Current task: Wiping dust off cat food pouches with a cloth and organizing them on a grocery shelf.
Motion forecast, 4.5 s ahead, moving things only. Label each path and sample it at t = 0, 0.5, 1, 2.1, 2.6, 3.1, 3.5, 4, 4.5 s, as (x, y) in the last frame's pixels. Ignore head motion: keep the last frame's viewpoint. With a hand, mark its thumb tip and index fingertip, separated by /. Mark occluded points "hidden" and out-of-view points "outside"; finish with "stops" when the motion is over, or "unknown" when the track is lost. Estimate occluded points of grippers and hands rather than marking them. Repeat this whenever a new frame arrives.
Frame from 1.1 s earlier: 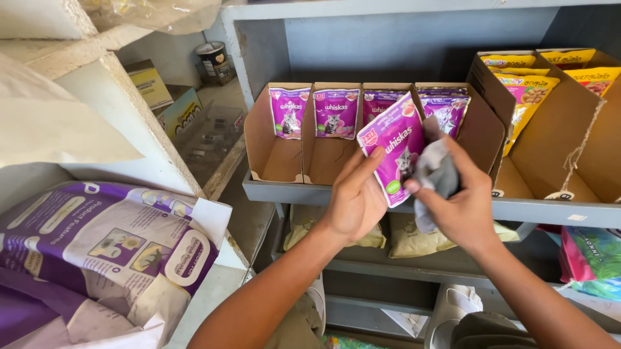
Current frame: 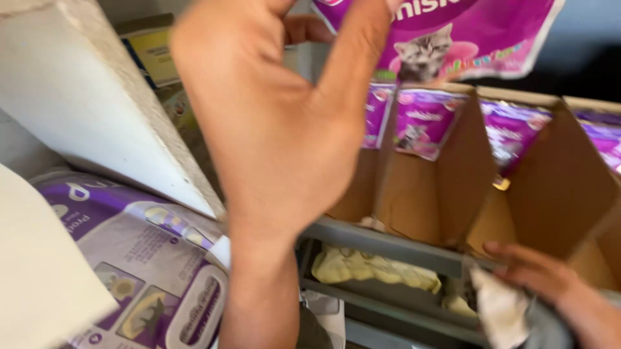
purple Whiskas kitten food pouch: (451, 24) (389, 42) (385, 64) (340, 170) (351, 180) (358, 139) (372, 71) (354, 101) (356, 109)
grey wiping cloth: (509, 312) (462, 289) (453, 285) (444, 293) (439, 298) (445, 305) (443, 299) (448, 289) (448, 284)
left hand: (449, 112)/(455, 49) (368, 28)/(369, 4) (350, 62)/(360, 31) (340, 205)/(328, 213) (340, 181)/(324, 193) (356, 146)/(340, 159) (374, 13)/(391, 22) (367, 47)/(388, 46) (334, 85)/(387, 23)
right hand: (502, 294)/(497, 258) (504, 269)/(493, 247) (470, 281)/(460, 242) (459, 313)/(443, 233) (451, 320)/(442, 238) (457, 327)/(443, 239) (460, 324)/(441, 233) (462, 310)/(446, 229) (459, 305)/(450, 224)

